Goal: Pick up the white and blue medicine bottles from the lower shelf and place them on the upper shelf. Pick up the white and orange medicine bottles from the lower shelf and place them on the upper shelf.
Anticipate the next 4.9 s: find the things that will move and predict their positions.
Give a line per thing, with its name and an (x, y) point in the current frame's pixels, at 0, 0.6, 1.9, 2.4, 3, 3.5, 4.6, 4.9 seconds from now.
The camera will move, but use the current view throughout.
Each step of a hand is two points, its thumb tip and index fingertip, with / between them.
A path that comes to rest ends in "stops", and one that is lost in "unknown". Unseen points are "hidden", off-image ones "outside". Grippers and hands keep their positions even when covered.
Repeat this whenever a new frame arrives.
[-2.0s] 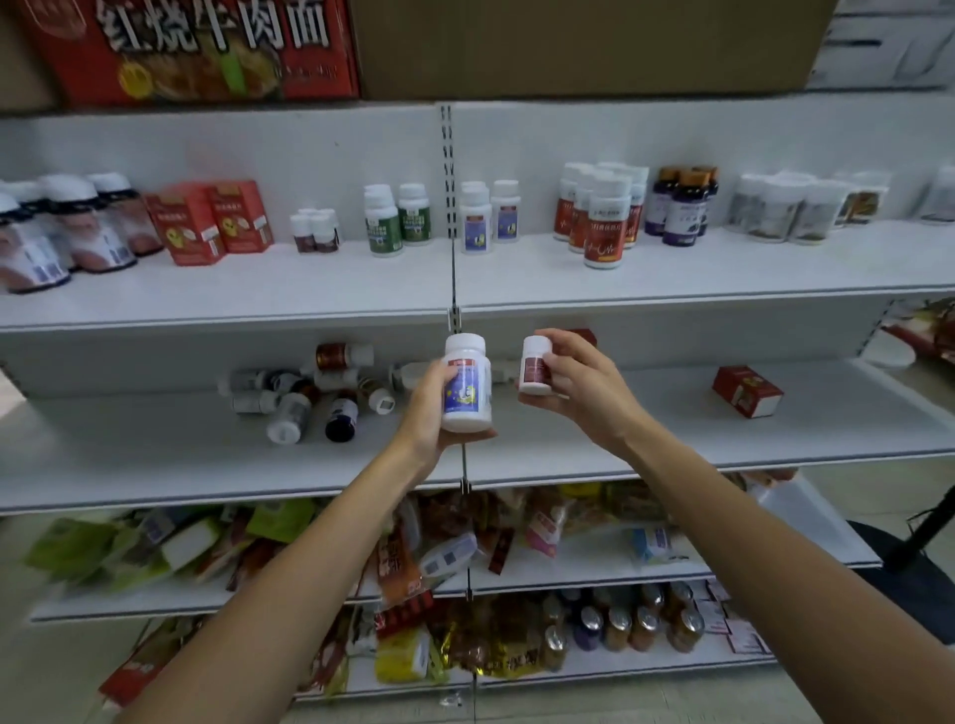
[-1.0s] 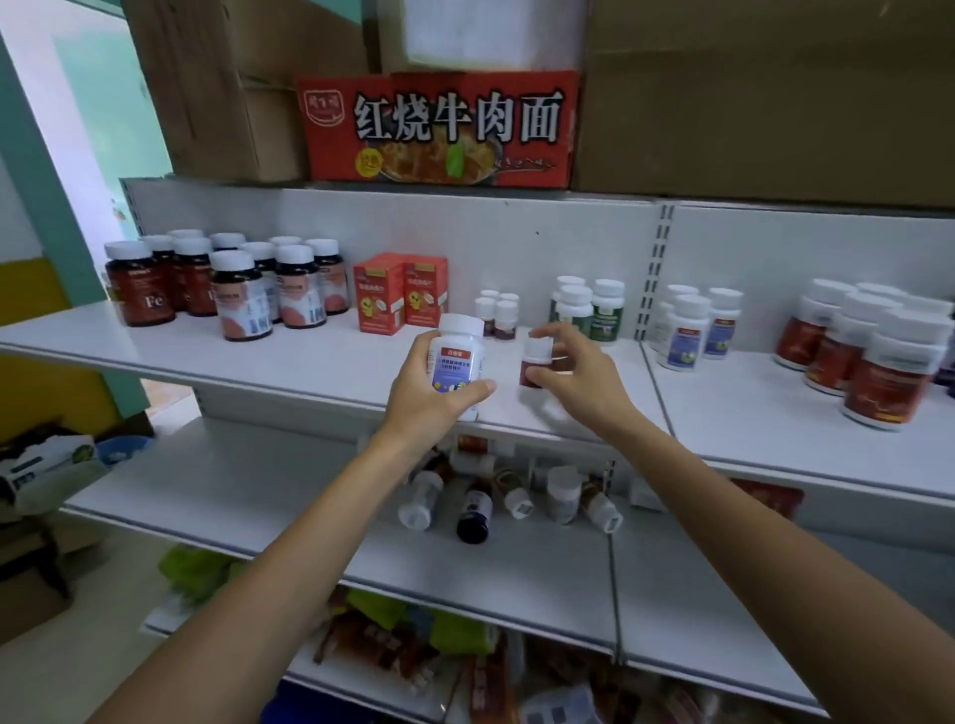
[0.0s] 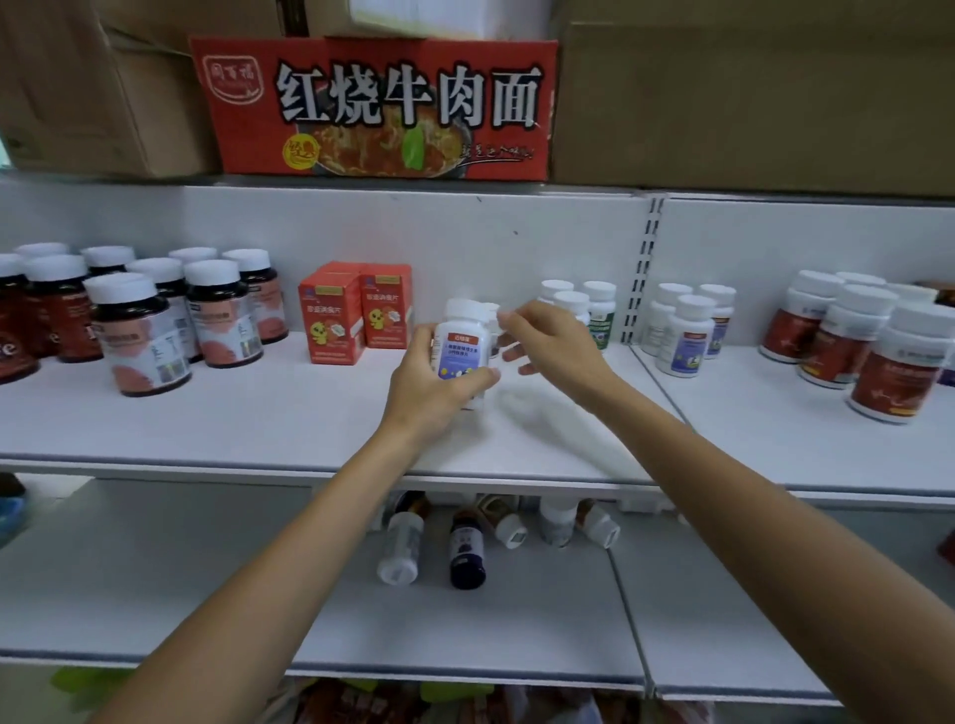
white bottle with blue label: (463, 348) (781, 345) (726, 337) stops
white bottle with orange label: (597, 522) (597, 522) (597, 522) (597, 522) (598, 516) (612, 538) outside outside
small white bottle with yellow label: hidden (705, 515) (705, 515) (705, 515) (705, 515) (698, 524) outside outside
left hand: (500, 369)/(467, 337) (779, 434)/(742, 402) (791, 588)/(774, 550) (715, 713)/(702, 663) (607, 564)/(620, 530) (631, 556)/(620, 522) outside outside
right hand: (500, 310)/(501, 332) (774, 344)/(796, 303) (866, 482)/(866, 424) (813, 631)/(801, 586) (694, 537)/(686, 494) (691, 535)/(695, 512) (704, 694)/(683, 654) (385, 715)/(345, 665)

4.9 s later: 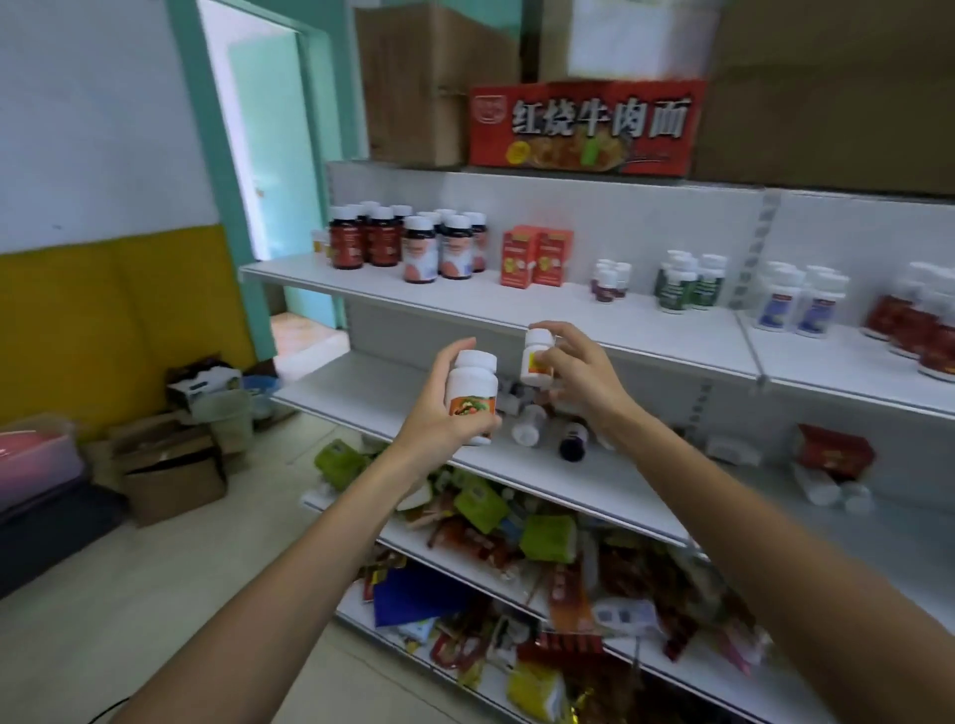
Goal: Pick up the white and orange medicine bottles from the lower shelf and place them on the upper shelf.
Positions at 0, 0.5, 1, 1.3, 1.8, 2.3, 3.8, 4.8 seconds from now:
white bottle with orange label: (472, 396) (281, 371) (251, 278) (247, 250) (241, 234) (250, 231) outside outside
small white bottle with yellow label: (537, 358) (327, 334) (287, 252) (273, 240) (263, 223) hidden hidden hidden
left hand: (501, 416)/(485, 341) (309, 383)/(283, 325) (271, 283)/(253, 251) (272, 263)/(254, 229) (261, 247)/(256, 218) (269, 246)/(263, 220) outside outside
right hand: (538, 355)/(528, 332) (342, 330)/(325, 322) (292, 269)/(292, 250) (280, 257)/(286, 240) (297, 249)/(300, 233) (281, 225)/(288, 220) outside outside

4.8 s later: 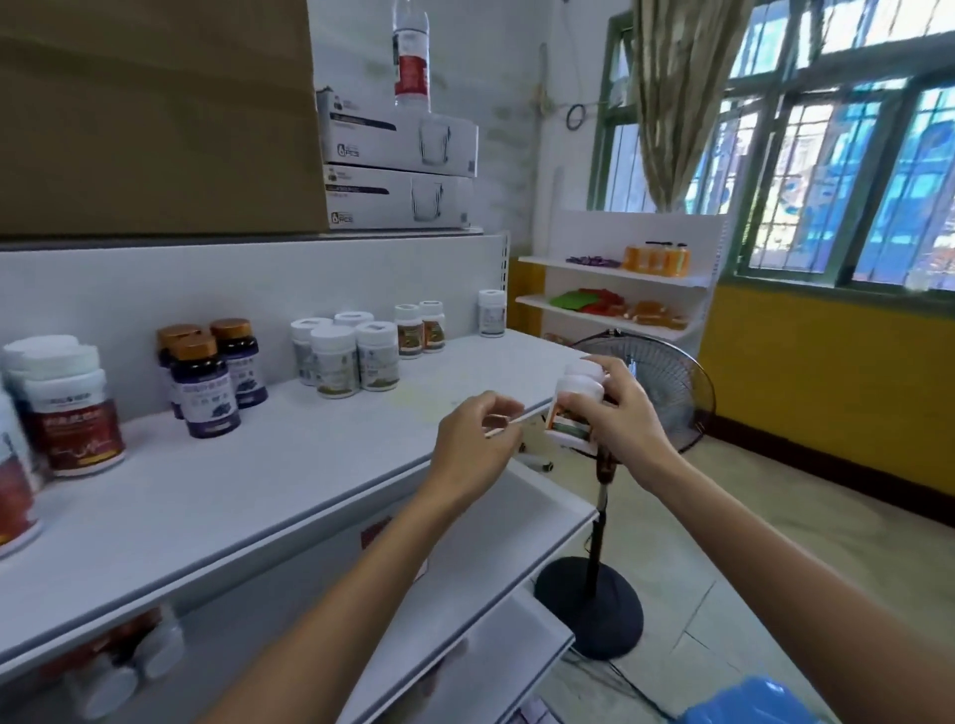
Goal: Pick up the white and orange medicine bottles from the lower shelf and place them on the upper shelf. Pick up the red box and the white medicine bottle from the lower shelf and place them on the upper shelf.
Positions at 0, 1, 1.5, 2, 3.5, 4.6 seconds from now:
white bottle with orange label: (576, 405) (439, 334) (458, 331) (501, 333) hidden hidden
red box with yellow cartoon chick: (379, 537) (379, 537) (379, 537) (379, 537) outside outside
left hand: (516, 417)/(523, 406) (479, 382)/(472, 380) (472, 390)/(464, 378) (484, 495)/(468, 471) outside outside
right hand: (557, 394)/(573, 361) (428, 345)/(423, 314) (447, 341)/(438, 293) (482, 414)/(459, 376) outside/(204, 697) outside

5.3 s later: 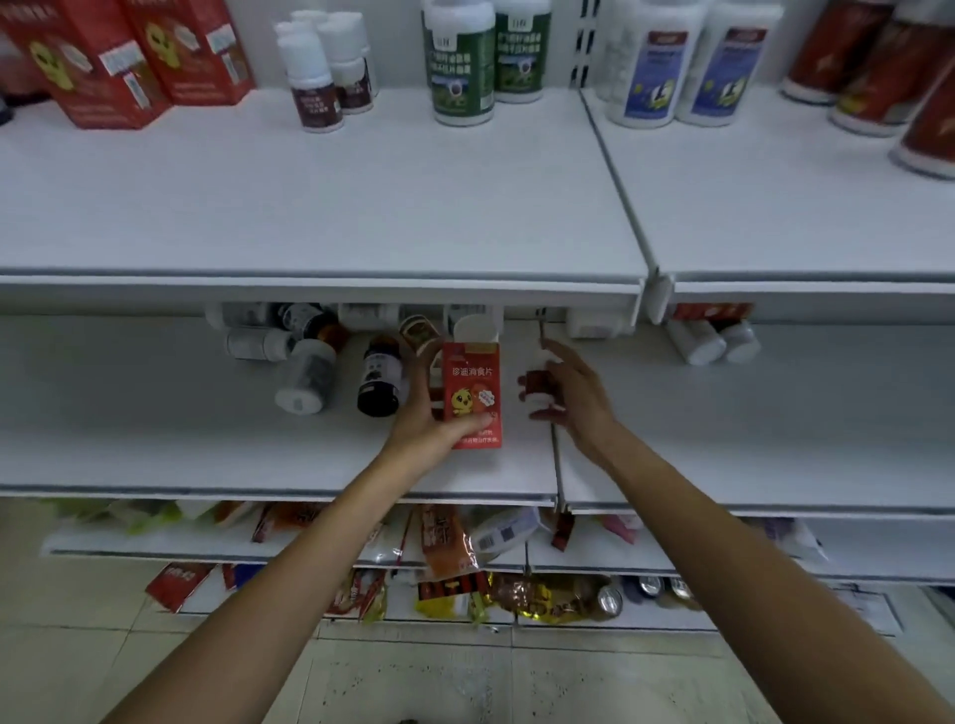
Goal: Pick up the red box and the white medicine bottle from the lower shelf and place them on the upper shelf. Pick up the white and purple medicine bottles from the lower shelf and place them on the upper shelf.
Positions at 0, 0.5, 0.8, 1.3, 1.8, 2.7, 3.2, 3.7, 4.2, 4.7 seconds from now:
red box with yellow cartoon chick: (472, 394) (452, 456) (345, 512) (20, 281) outside (99, 67) (136, 39) stops
small white bottle with maroon label: (539, 381) (530, 430) (500, 475) (292, 136) (340, 87) stops
left hand: (499, 413)/(443, 337) (485, 481)/(411, 388) (384, 533)/(260, 394) (127, 288)/outside outside (40, 177)/(73, 152) (43, 181)/(76, 158) outside (59, 403)/(81, 367) (246, 445)/(243, 414)
right hand: (550, 361)/(535, 343) (529, 421)/(510, 386) (470, 473)/(444, 406) (281, 165)/(260, 60) (334, 112)/(335, 60) (87, 77)/outside (134, 63)/outside (178, 121)/(195, 12) (237, 324)/(236, 265) (380, 425)/(402, 396)

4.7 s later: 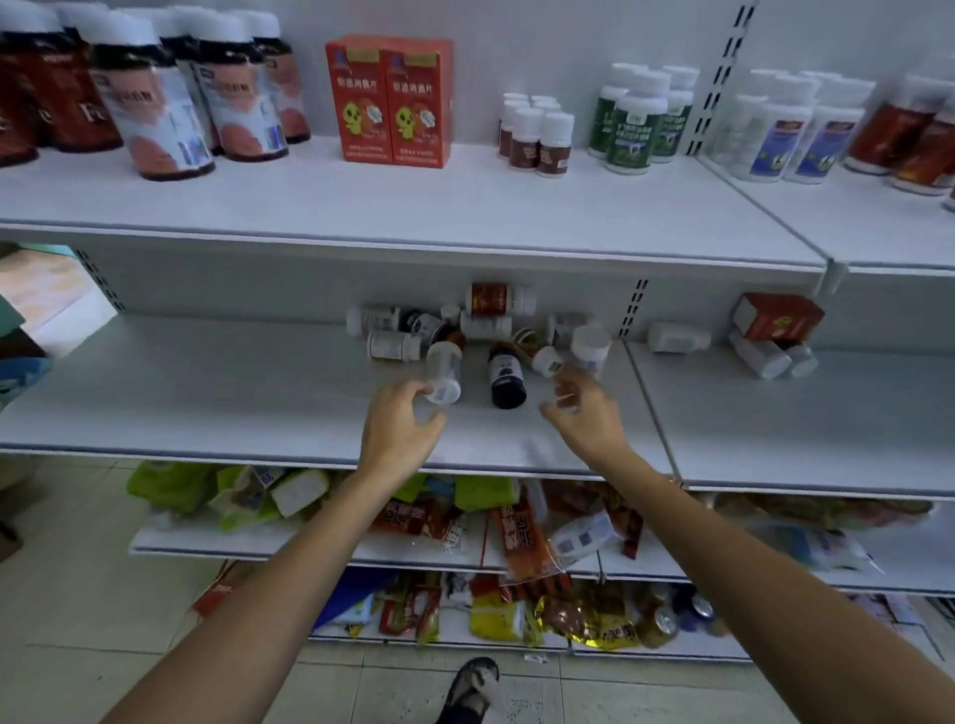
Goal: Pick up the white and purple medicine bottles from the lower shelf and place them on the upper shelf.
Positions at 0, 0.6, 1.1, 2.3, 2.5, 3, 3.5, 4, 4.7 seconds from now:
wide white jar with gray lettering: (443, 372) (446, 362) (427, 405) outside outside (443, 326) outside outside outside
purple bottle with copper cap: (506, 376) (503, 376) (522, 399) (73, 263) (78, 268) (648, 385) outside outside outside
left hand: (437, 411)/(427, 388) (464, 383)/(444, 377) (460, 406)/(453, 400) outside outside (491, 346)/(489, 306) outside outside outside
right hand: (542, 401)/(553, 381) (489, 365)/(505, 344) (501, 395)/(514, 366) (26, 191)/(27, 167) (56, 168)/(42, 180) (631, 340)/(663, 302) outside outside outside

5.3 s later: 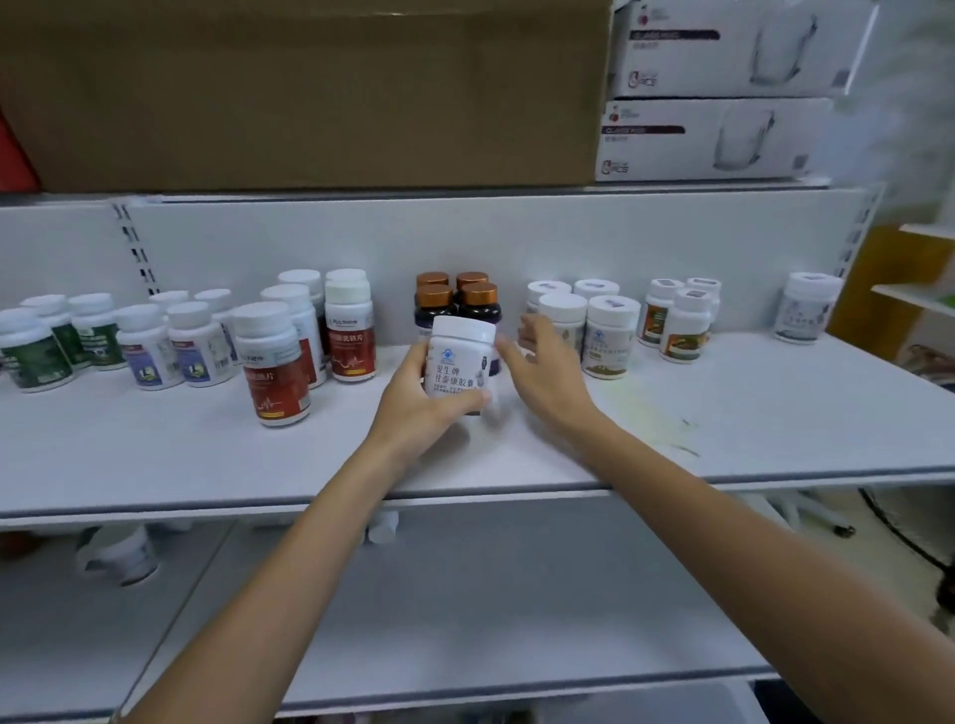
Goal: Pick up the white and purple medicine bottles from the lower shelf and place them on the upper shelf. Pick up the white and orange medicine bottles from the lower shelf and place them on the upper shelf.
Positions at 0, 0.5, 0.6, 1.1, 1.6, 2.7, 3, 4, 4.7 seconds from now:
wide white jar with gray lettering: (458, 360) (766, 364) (832, 354) (935, 331) (866, 314) (898, 330) hidden hidden hidden
left hand: (495, 390)/(461, 342) (753, 400)/(717, 356) (814, 387)/(778, 352) (877, 406)/(828, 383) (879, 404)/(835, 381) (496, 602)/(487, 563) outside outside outside
right hand: (496, 332)/(516, 316) (702, 367)/(706, 344) (759, 356)/(767, 326) (859, 339)/(865, 294) (791, 317)/(799, 280) (541, 461)/(528, 410) (303, 674)/(290, 607) outside outside

